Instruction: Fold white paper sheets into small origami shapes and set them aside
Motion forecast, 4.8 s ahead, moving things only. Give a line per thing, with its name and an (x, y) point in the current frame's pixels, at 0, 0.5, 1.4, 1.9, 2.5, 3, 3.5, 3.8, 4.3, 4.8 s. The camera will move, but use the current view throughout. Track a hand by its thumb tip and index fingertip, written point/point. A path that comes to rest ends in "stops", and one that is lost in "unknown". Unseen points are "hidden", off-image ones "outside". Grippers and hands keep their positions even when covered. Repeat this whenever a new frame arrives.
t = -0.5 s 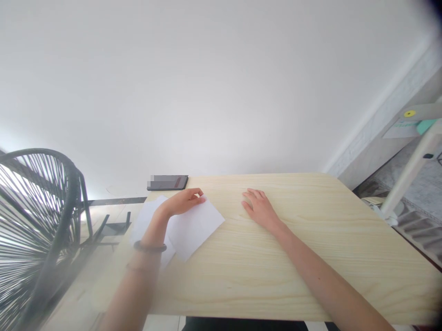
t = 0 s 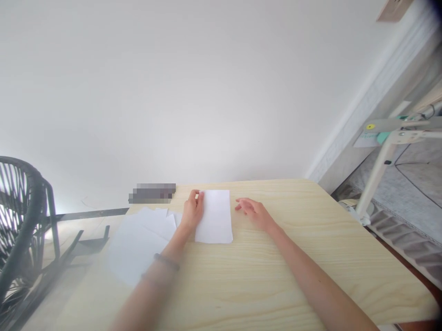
white paper sheet: (214, 216) (221, 212) (224, 212) (225, 211) (228, 218) (224, 215) (225, 216) (226, 219) stops
left hand: (203, 194)/(203, 196) (219, 206)/(217, 203) (219, 210)/(222, 212) (218, 209)/(221, 202) (218, 210)/(221, 207) (219, 208)/(222, 205) (222, 208)/(222, 208) stops
right hand: (242, 204)/(235, 203) (235, 210)/(232, 211) (236, 210)/(233, 210) (238, 209)/(232, 205) (243, 207)/(232, 204) (235, 208)/(233, 208) (234, 207)/(233, 207) (235, 208)/(234, 214) (235, 209)/(232, 210) (234, 209)/(232, 210)

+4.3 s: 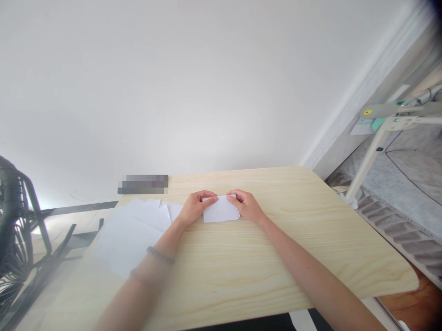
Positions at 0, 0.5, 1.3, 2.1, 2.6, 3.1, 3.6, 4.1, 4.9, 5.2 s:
white paper sheet: (221, 210) (221, 209) (221, 209) (221, 210) (222, 214) (222, 215) (222, 210) (223, 215) (241, 207) (227, 216)
right hand: (230, 197)/(227, 199) (229, 197)/(227, 199) (229, 199)/(226, 198) (230, 200)/(226, 199) (226, 199)/(224, 200) (229, 201)/(227, 204) (236, 196)/(232, 199) (228, 200)/(225, 204) (244, 195)/(242, 200) (230, 201)/(228, 205)

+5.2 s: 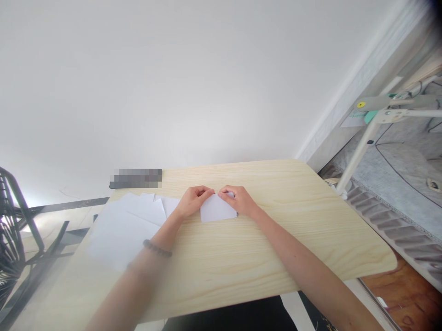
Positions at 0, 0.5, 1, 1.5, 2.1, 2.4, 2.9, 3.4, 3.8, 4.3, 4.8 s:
right hand: (222, 195)/(220, 199) (229, 195)/(225, 199) (224, 194)/(223, 195) (232, 193)/(231, 197) (223, 196)/(220, 199) (232, 192)/(228, 197) (224, 196)/(225, 195) (226, 200)/(214, 196) (228, 201)/(215, 198) (229, 202)/(216, 199) (231, 202)/(222, 203)

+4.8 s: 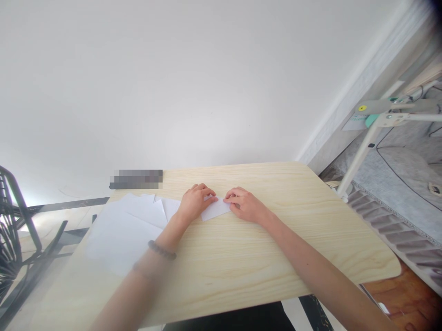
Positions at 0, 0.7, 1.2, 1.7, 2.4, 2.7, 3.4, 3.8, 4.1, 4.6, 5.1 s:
white paper sheet: (215, 209) (216, 211) (218, 217) (218, 215) (219, 219) (217, 216) (224, 216) (220, 214) (219, 212) (224, 203) (224, 190)
left hand: (216, 198)/(215, 197) (217, 195)/(216, 197) (220, 201)/(220, 204) (218, 200)/(218, 204) (219, 203)/(221, 208) (216, 201)/(217, 206) (215, 201)/(216, 207) (216, 199)/(217, 204) (213, 198)/(217, 201) (214, 201)/(219, 201) (217, 203)/(222, 196)
right hand: (232, 204)/(224, 206) (223, 200)/(222, 202) (224, 203)/(224, 208) (230, 205)/(232, 211) (227, 205)/(230, 211) (235, 206)/(237, 211) (235, 205)/(238, 210) (231, 203)/(233, 207) (231, 201)/(233, 206) (231, 201)/(230, 189) (229, 203)/(225, 202)

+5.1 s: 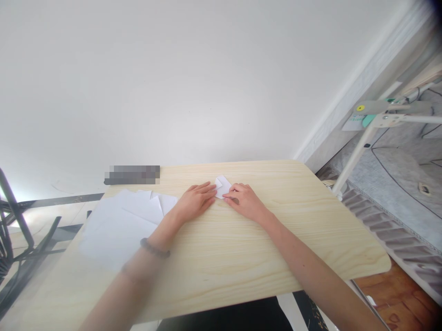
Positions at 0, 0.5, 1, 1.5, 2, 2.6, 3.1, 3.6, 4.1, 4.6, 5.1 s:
left hand: (214, 201)/(219, 194) (216, 203)/(222, 194) (216, 204)/(222, 198) (216, 204)/(227, 197) (217, 204)/(226, 199) stops
right hand: (226, 200)/(222, 199) (229, 197)/(227, 198) (229, 189)/(233, 190) (228, 190)/(235, 191) (228, 190)/(235, 191) (230, 192)/(235, 185) (230, 193)/(236, 184) (231, 193)/(235, 186) (227, 196)/(233, 184) (236, 193)/(237, 179) (227, 198)/(234, 181)

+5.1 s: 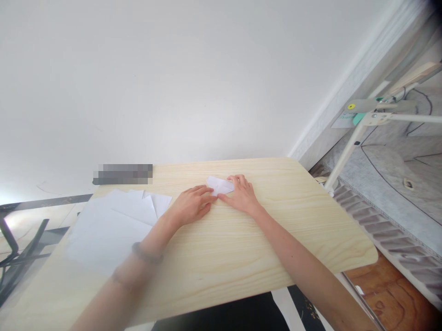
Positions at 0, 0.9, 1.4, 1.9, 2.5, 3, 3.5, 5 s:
white paper sheet: (220, 186) (220, 185) (219, 187) (214, 192) (214, 194) stops
left hand: (210, 205)/(218, 199) (210, 204)/(218, 200) (209, 203)/(218, 201) (209, 196)/(208, 181) (208, 196)/(210, 189) (208, 195)/(208, 193) (209, 197)/(211, 198) (208, 196)/(207, 186)
right hand: (221, 196)/(228, 180) (223, 194)/(229, 179) (233, 188)/(229, 178) (221, 196)/(221, 183) (223, 193)/(220, 188) (218, 199)/(217, 192) (224, 196)/(217, 197) (221, 201)/(221, 196)

